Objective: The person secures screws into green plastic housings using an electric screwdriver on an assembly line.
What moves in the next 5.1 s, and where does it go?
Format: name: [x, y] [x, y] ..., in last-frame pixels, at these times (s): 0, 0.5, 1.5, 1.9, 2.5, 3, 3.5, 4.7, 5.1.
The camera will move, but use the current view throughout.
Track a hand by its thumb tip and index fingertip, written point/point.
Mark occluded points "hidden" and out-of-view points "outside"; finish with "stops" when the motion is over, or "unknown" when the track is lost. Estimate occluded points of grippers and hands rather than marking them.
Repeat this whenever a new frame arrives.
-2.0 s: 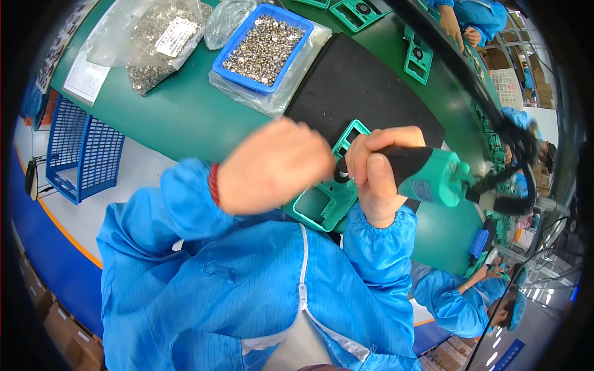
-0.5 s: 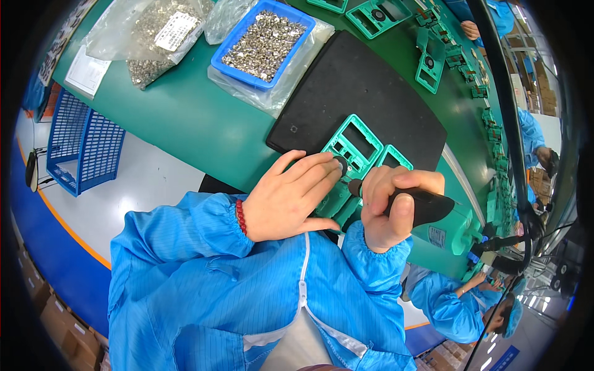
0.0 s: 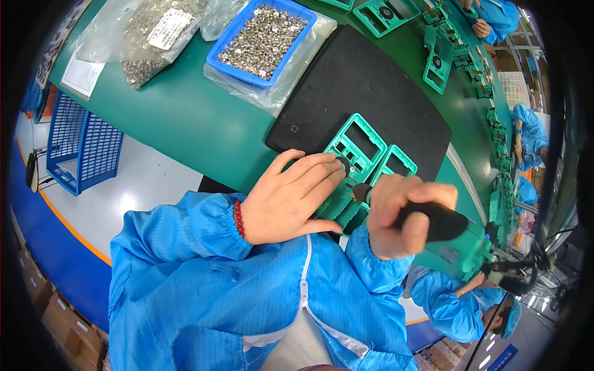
green and black electric screwdriver: [436, 232] [440, 258] [435, 291] [444, 293] [443, 309] [438, 312] [439, 311] [429, 219] [417, 211]
left hand: [336, 226]/[341, 175] [288, 168]/[300, 155] [318, 224]/[335, 199] [316, 203]/[332, 192] [318, 218]/[321, 202] [318, 227]/[327, 212] [322, 224]/[329, 210] [321, 234]/[322, 187] [324, 237]/[337, 187]
right hand: [418, 221]/[416, 188] [423, 277]/[421, 225] [419, 320]/[432, 261] [436, 320]/[441, 260] [423, 345]/[431, 288] [417, 352]/[426, 292] [414, 344]/[428, 284] [406, 210]/[403, 183] [363, 198]/[377, 175]

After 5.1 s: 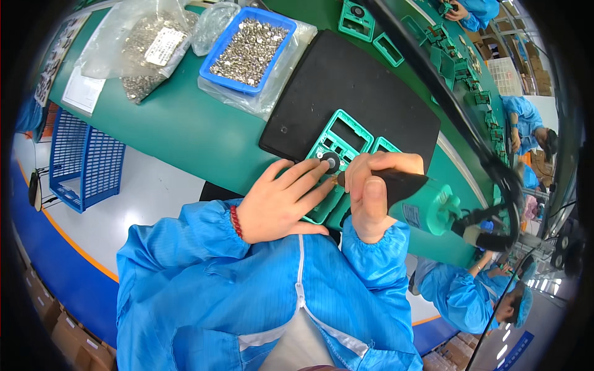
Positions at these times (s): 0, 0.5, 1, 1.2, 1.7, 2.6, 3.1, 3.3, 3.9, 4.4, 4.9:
green and black electric screwdriver: [407, 194] [468, 256] [471, 260] [472, 240] [470, 273] [472, 242] [446, 197] [442, 193] [434, 180] [481, 225] [471, 224]
left hand: [323, 233]/[331, 182] [246, 63]/[257, 45] [244, 47]/[244, 43] [254, 56]/[254, 50] [353, 209]/[364, 202] [361, 221]/[370, 193] [349, 237]/[363, 202] [350, 237]/[363, 202] [348, 237]/[365, 205] [283, 78]/[296, 65] [245, 49]/[241, 49]
right hand: [352, 185]/[364, 163] [466, 261]/[466, 218] [469, 288]/[474, 215] [461, 249]/[479, 203] [460, 287]/[456, 241] [473, 239]/[462, 209] [415, 181]/[420, 164] [419, 176]/[418, 163] [393, 166]/[405, 157] [479, 229]/[480, 188] [453, 214]/[474, 186]

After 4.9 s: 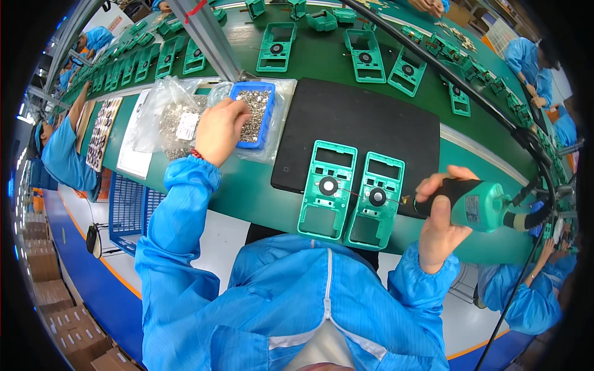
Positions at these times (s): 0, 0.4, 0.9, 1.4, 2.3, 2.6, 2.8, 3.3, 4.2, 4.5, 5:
green and black electric screwdriver: [462, 203] [439, 185] [462, 214] [452, 229] [439, 182] [430, 181] [424, 181] [429, 181] [479, 220] [478, 225] [471, 241]
left hand: [248, 118]/[245, 118] [244, 114]/[246, 108] [356, 221]/[355, 217] [361, 227]/[357, 226] [374, 248]/[380, 206] [373, 248]/[379, 206] [373, 248]/[379, 206] [372, 247]/[380, 208] [259, 128]/[259, 127] [354, 214]/[357, 207] [355, 232]/[358, 221]
right hand: [432, 198]/[456, 163] [403, 186]/[430, 152] [410, 206]/[422, 184] [387, 231]/[394, 203] [402, 167]/[415, 161] [393, 167]/[407, 161] [387, 171]/[401, 164] [390, 173]/[408, 162] [460, 196]/[468, 193] [437, 208]/[447, 194] [418, 261]/[429, 218]

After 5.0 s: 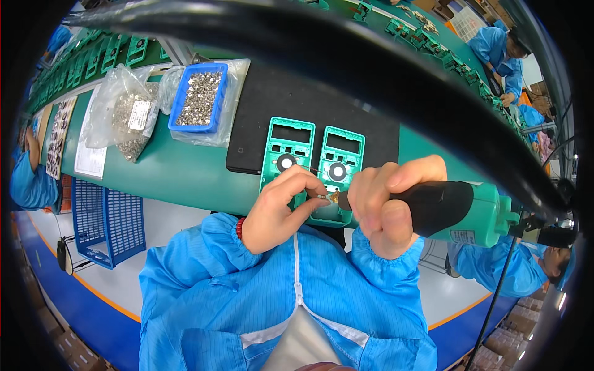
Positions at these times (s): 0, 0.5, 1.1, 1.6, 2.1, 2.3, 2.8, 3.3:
green and black electric screwdriver: [441, 209] [436, 224] [447, 199] [412, 179] [410, 171] [400, 172] [443, 175] [431, 137]
green plastic housing with buzzer: [286, 165] [286, 165] [286, 165] [286, 165] [286, 165] [286, 165] [286, 165] [230, 137]
green plastic housing with buzzer: [337, 175] [337, 175] [337, 175] [337, 175] [337, 175] [337, 175] [337, 174] [292, 139]
left hand: [319, 207]/[321, 195] [327, 209]/[331, 198] [343, 204]/[338, 158] [336, 227]/[334, 187] [337, 226]/[334, 191] [339, 225]/[338, 190] [309, 225]/[314, 202] [267, 218]/[266, 203]
right hand: [396, 225]/[400, 181] [360, 222]/[385, 186] [400, 184]/[410, 166] [367, 158]/[380, 152] [355, 159]/[373, 150] [364, 155]/[376, 150] [424, 206]/[417, 141] [371, 59]/[377, 51]

